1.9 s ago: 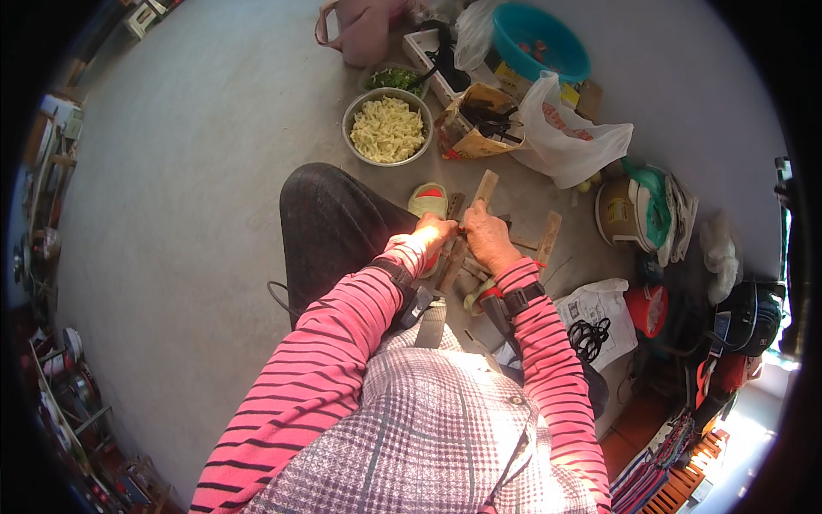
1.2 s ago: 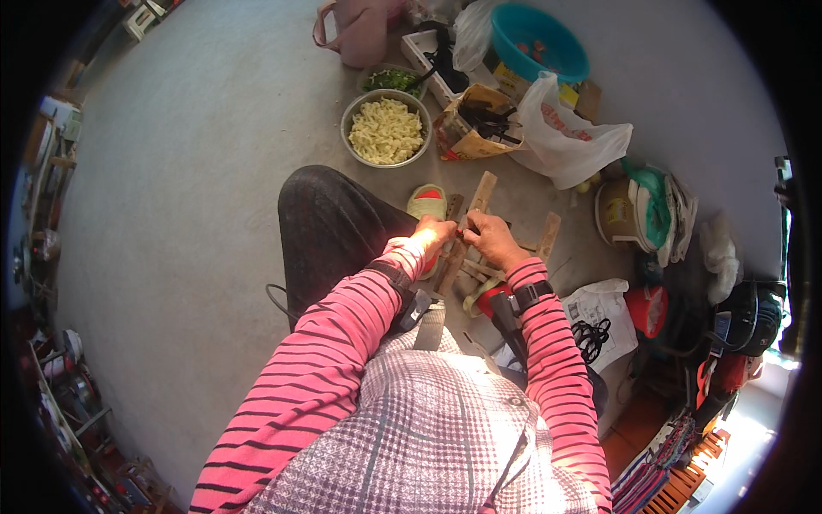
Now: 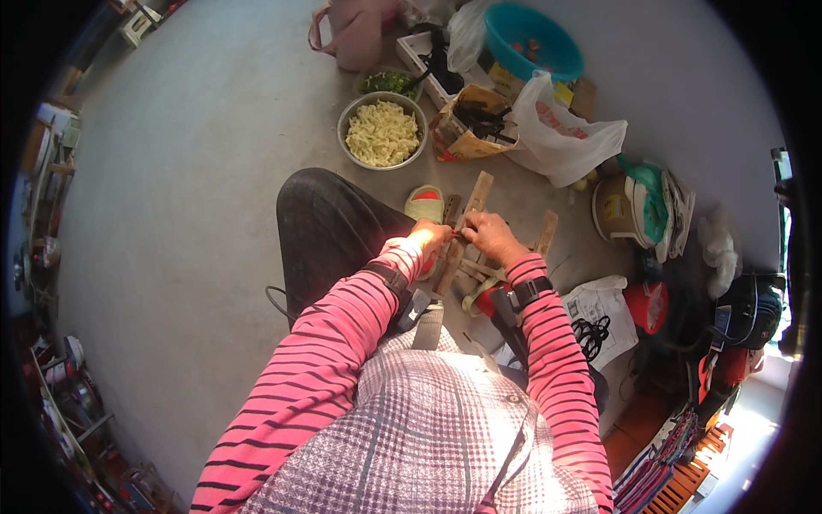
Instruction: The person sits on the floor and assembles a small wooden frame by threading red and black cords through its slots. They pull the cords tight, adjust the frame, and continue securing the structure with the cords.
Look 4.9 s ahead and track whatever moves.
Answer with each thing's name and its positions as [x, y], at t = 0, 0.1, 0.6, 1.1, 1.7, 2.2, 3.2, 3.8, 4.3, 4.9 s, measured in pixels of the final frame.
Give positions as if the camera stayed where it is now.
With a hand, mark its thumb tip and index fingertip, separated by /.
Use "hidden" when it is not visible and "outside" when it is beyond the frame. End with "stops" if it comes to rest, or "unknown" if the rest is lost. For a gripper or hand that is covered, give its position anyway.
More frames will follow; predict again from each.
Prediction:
wooden folding stool frame with red and black cord: [487, 254] [487, 255] [487, 255] [485, 259] [484, 257] [495, 251] [484, 252] [484, 249] [484, 251] [531, 227]
left hand: [448, 234]/[444, 238] [447, 233]/[445, 237] [450, 234]/[447, 241] [449, 233]/[444, 239] [447, 232]/[443, 236] [437, 217]/[433, 222] [465, 213]/[448, 206] [463, 211]/[447, 205] [477, 195]/[459, 184] [517, 202]/[511, 180]
right hand: [462, 230]/[470, 228] [464, 229]/[470, 226] [464, 230]/[467, 226] [456, 232]/[466, 230] [461, 228]/[468, 227] [543, 230]/[549, 221] [520, 245]/[530, 258] [520, 243]/[529, 253] [527, 231]/[538, 235] [565, 248]/[577, 247]

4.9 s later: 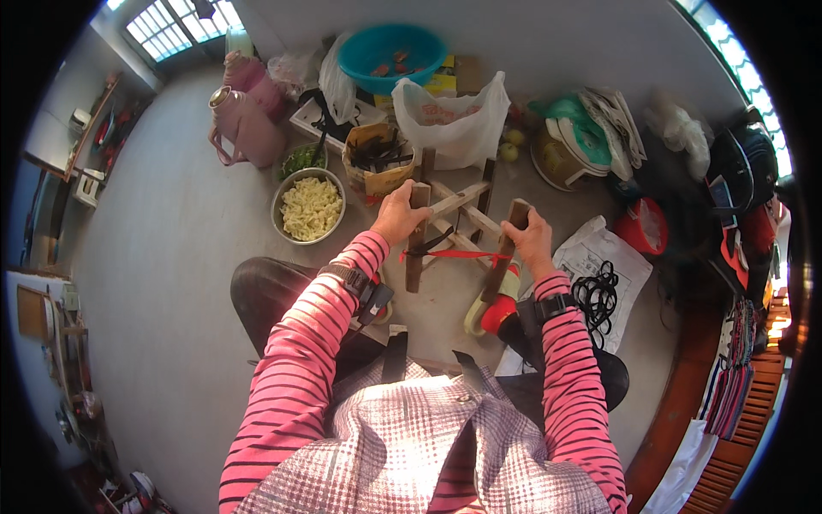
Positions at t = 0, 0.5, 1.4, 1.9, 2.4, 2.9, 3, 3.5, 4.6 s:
wooden folding stool frame with red and black cord: [457, 225] [441, 236] [439, 233] [441, 245] [440, 261] stops
left hand: [429, 211]/[416, 194] [397, 275]/[402, 263] [411, 181]/[404, 165] [422, 188]/[419, 177] [416, 212]/[408, 208] [405, 269]/[397, 272] [407, 255]/[395, 264] [408, 245]/[394, 252] [407, 250]/[393, 258]
right hand: [503, 225]/[518, 218] [467, 295]/[474, 289] [492, 188]/[498, 187] [490, 191]/[491, 195] [487, 232]/[495, 228] [479, 282]/[489, 267] [481, 274]/[493, 267] [476, 268]/[487, 278] [479, 270]/[491, 280]

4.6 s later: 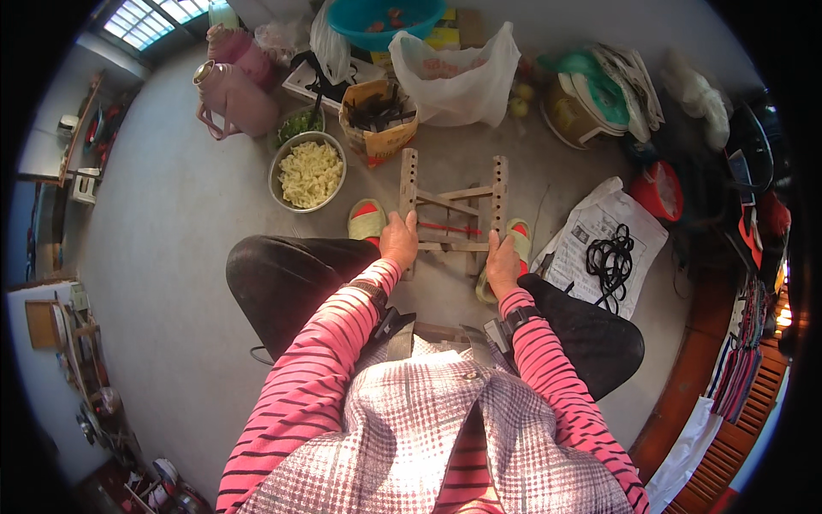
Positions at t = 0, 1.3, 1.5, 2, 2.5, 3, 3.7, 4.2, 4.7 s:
left hand: [414, 214]/[399, 222] [404, 214]/[391, 222] [403, 215]/[391, 223] [405, 213]/[392, 221] [405, 213]/[393, 222] [407, 211]/[395, 218] [407, 212]/[394, 221] [415, 207]/[403, 213] [433, 201]/[417, 207]
right hand: [491, 233]/[504, 243] [487, 236]/[499, 245] [488, 237]/[499, 247] [490, 235]/[500, 246] [489, 235]/[500, 244] [490, 233]/[499, 245] [492, 237]/[495, 251] [494, 231]/[495, 243] [480, 220]/[490, 230]

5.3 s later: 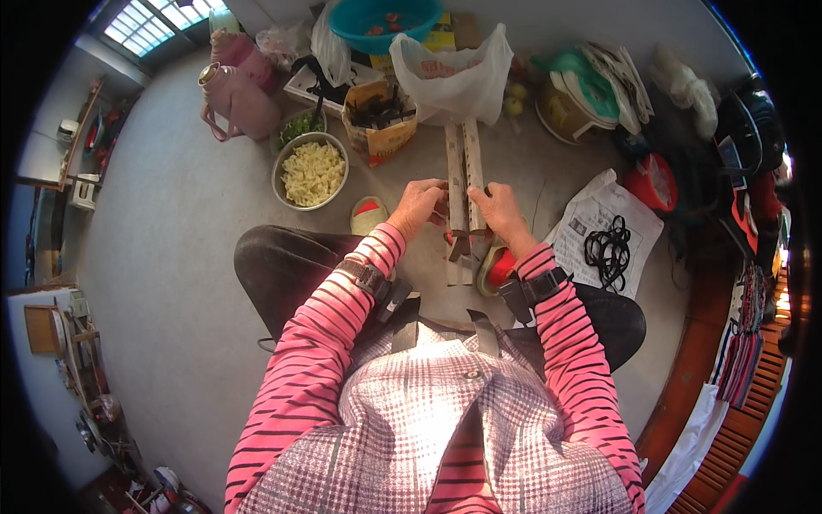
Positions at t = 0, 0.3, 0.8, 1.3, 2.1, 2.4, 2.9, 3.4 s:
wooden folding stool frame with red and black cord: [462, 206] [458, 212] [451, 217] [443, 225] [465, 233] [462, 217] [463, 206] [459, 220]
left hand: [446, 192]/[454, 188] [459, 227]/[462, 193] [461, 217]/[442, 210] [455, 203]/[435, 201] [461, 195]/[462, 205] [445, 178]/[452, 195] [446, 201]/[451, 194] [433, 195]/[439, 200]
right hand: [469, 189]/[485, 203] [469, 177]/[476, 203] [467, 161]/[461, 179] [477, 298]/[467, 275] [488, 216]/[486, 226] [497, 187]/[496, 209] [484, 198]/[485, 213] [495, 210]/[501, 225]

